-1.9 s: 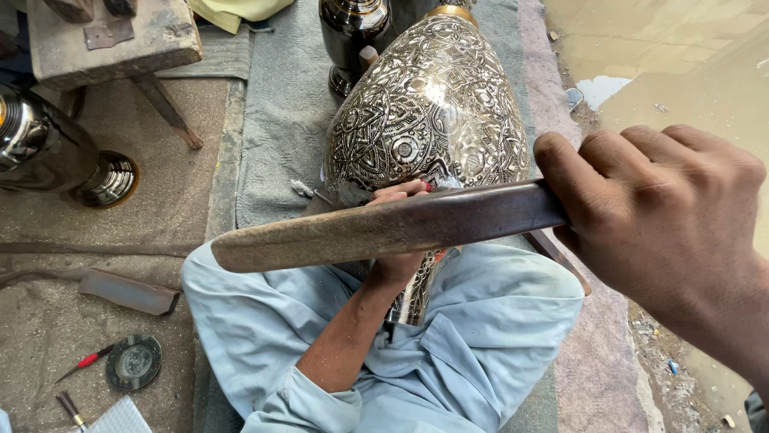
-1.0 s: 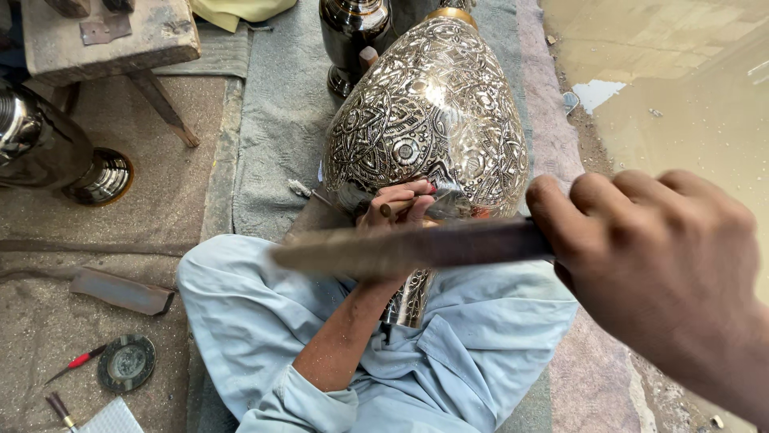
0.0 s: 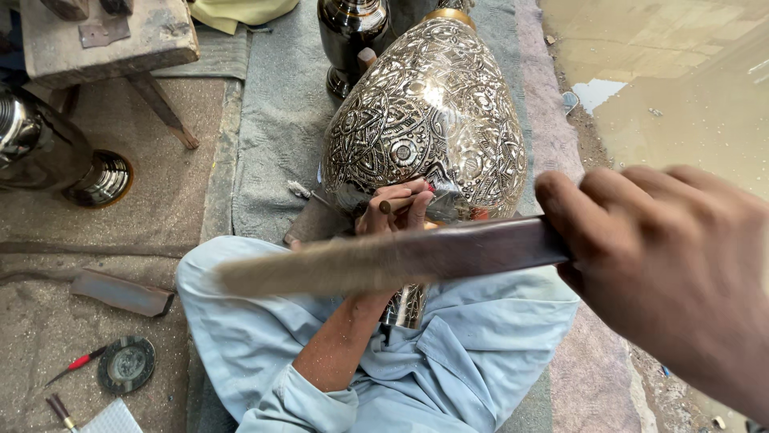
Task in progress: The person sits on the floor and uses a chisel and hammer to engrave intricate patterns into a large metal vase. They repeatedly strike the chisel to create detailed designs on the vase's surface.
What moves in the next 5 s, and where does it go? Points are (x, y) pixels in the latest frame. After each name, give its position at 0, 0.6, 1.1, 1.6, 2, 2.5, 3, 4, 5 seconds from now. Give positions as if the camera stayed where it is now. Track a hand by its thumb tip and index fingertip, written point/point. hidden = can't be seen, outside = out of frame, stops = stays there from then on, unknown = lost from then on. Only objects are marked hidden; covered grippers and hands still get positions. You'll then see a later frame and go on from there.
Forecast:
flat wooden mallet stick: (408, 257) (446, 218) (400, 258) (454, 221) (467, 213) (421, 241) (429, 244) (548, 265) (615, 326)
small metal chisel: (398, 203) (400, 202) (403, 201) (407, 200) (410, 200) (414, 200) (419, 199) (474, 205) (476, 230)
left hand: (429, 200)/(409, 192) (429, 204)/(420, 187) (433, 198)/(414, 193) (435, 202)/(430, 191) (434, 203)/(427, 186) (449, 213)/(440, 196) (441, 197)/(424, 189) (465, 214)/(488, 197) (456, 232)/(487, 225)
right hand: (527, 232)/(545, 196) (581, 232)/(613, 219) (559, 221)/(567, 188) (605, 232)/(605, 200) (603, 213)/(608, 183) (588, 230)/(574, 196) (562, 234)/(575, 195) (504, 289)/(510, 297) (511, 291)/(521, 292)

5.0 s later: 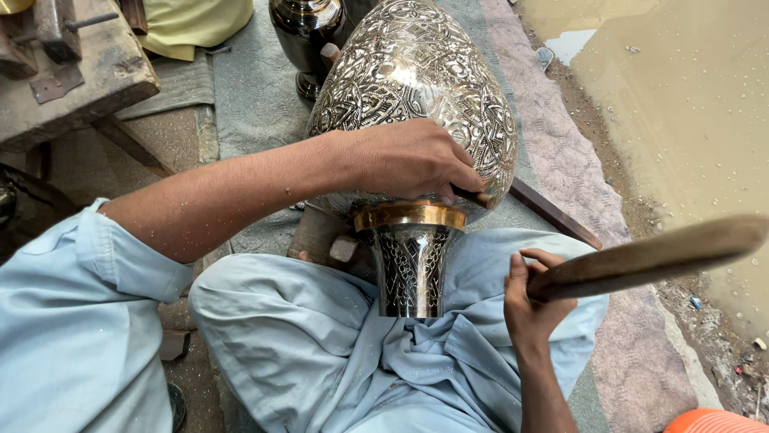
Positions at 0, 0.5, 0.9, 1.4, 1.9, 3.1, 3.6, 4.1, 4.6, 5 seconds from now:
flat wooden mallet stick: (637, 262) (516, 213) (509, 195) (560, 204) (507, 186) (513, 180) (533, 211) (566, 237) (513, 168) (505, 175)
small metal chisel: (470, 195) (467, 186) (465, 188) (462, 182) (464, 182) (462, 176) (464, 178) (464, 174) (460, 170) (450, 170)
left hand: (450, 202)/(480, 187) (449, 200)/(479, 184) (448, 198)/(486, 182) (448, 194)/(478, 176) (451, 191)/(484, 174) (448, 186)/(477, 165) (449, 184)/(473, 166) (449, 182)/(475, 167) (444, 181)/(470, 163) (438, 181)/(464, 159)
right hand: (521, 251)/(533, 250) (521, 254)/(528, 242) (527, 258)/(528, 242) (528, 236)/(539, 229) (538, 250)/(540, 233) (555, 240)/(559, 212) (550, 245)/(552, 225) (544, 235)/(551, 234) (559, 237)/(562, 215) (559, 234)/(561, 209)

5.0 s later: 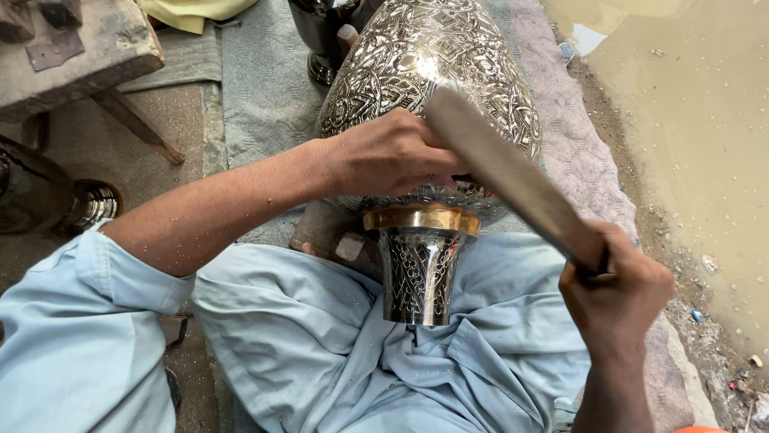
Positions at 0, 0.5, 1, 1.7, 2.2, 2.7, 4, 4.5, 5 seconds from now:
flat wooden mallet stick: (517, 183) (537, 206) (524, 211) (660, 165) (536, 190) (670, 229) (674, 164) (528, 173) (606, 222)
small metal chisel: (464, 178) (452, 170) (467, 155) (477, 165) (470, 173) (470, 174) (453, 172) (443, 170) (434, 170)
left hand: (450, 188)/(480, 168) (441, 169)/(451, 162) (453, 176)/(474, 151) (463, 188)/(492, 165) (456, 191)/(492, 169) (453, 193)/(478, 166) (442, 186)/(464, 160) (430, 181)/(453, 155) (428, 181)/(439, 155)
right hand: (569, 248)/(573, 223) (574, 258)/(581, 244) (529, 246)/(549, 250) (573, 188)/(581, 183) (561, 238)/(565, 214) (564, 215)/(576, 207) (570, 194)/(578, 190) (581, 201)/(576, 178) (589, 219)/(587, 197)

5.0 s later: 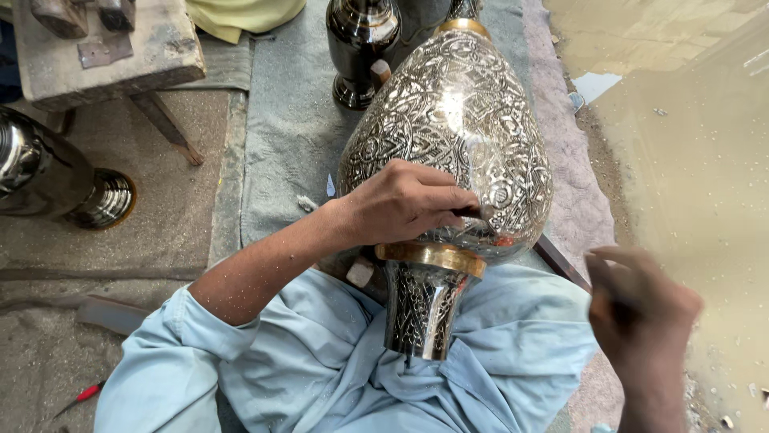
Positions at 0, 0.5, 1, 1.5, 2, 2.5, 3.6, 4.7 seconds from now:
flat wooden mallet stick: (619, 283) (526, 213) (546, 115) (525, 95) (531, 160) (538, 187) (549, 201) (547, 184)
small metal chisel: (466, 212) (418, 211) (436, 197) (441, 197) (437, 196) (433, 217) (456, 217) (427, 204)
left hand: (458, 221)/(473, 199) (443, 214)/(431, 208) (461, 201)/(447, 185) (461, 202)/(453, 190) (461, 199)/(452, 192) (468, 205)/(458, 188) (490, 217)/(481, 204) (450, 206)/(442, 198)
right hand: (602, 276)/(603, 255) (573, 255)/(588, 254) (603, 162)/(599, 129) (612, 194)/(579, 157) (675, 190)/(653, 174) (645, 190)/(646, 191) (650, 229)/(634, 208) (592, 223)/(594, 211)

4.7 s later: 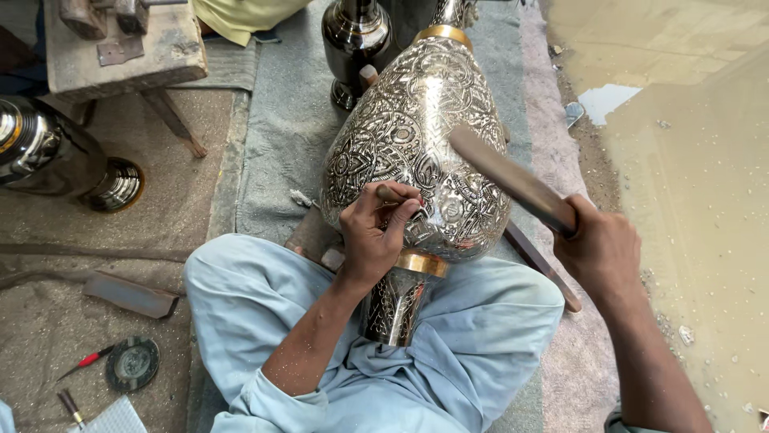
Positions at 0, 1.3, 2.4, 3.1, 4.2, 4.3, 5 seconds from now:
flat wooden mallet stick: (519, 185) (496, 195) (537, 189) (532, 243) (550, 250) (527, 234) (549, 255)
small metal chisel: (392, 196) (406, 202) (428, 199) (458, 197) (469, 207) (472, 207) (462, 212)
left hand: (413, 199)/(405, 191) (424, 206)/(417, 199) (437, 216)/(435, 198) (450, 220)/(467, 194) (456, 229)/(480, 204) (456, 228)/(480, 206) (450, 230)/(475, 209)
right hand: (559, 223)/(562, 212) (623, 215)/(616, 208) (546, 222)/(532, 202) (500, 302)/(502, 308) (532, 302)/(547, 298) (533, 300)/(550, 290) (534, 302)/(545, 296)

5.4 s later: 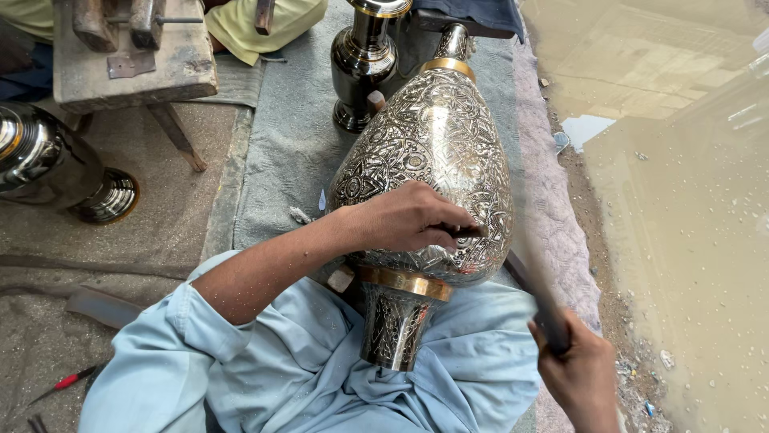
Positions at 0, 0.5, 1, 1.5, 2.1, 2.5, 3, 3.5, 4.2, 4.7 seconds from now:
flat wooden mallet stick: (537, 283) (545, 238) (519, 250) (502, 325) (349, 387) (349, 387) hidden hidden hidden hidden
small metal chisel: (464, 231) (450, 228) (447, 226) (300, 161) (319, 194) hidden hidden hidden hidden hidden
large engraved metal vase: (422, 176) (422, 176) (422, 176) (422, 176) (422, 176) (416, 174) (418, 185) (423, 194) (418, 182) (422, 175)
left hand: (454, 249)/(475, 229) (447, 244)/(463, 223) (443, 241)/(455, 222) (314, 173)/(316, 161) (337, 165)/(335, 192) (350, 153)/(367, 181) (310, 162)/(321, 187) (340, 149)/(342, 176) (340, 149)/(333, 185) (340, 147)/(326, 177)
right hand: (532, 326)/(547, 323) (540, 296)/(549, 283) (558, 318)/(560, 297) (474, 372)/(492, 377) (559, 271)/(560, 270) (534, 211)/(512, 208) (551, 225)/(538, 220) (490, 216)/(485, 215) (500, 204)/(482, 200) (517, 194)/(496, 190)

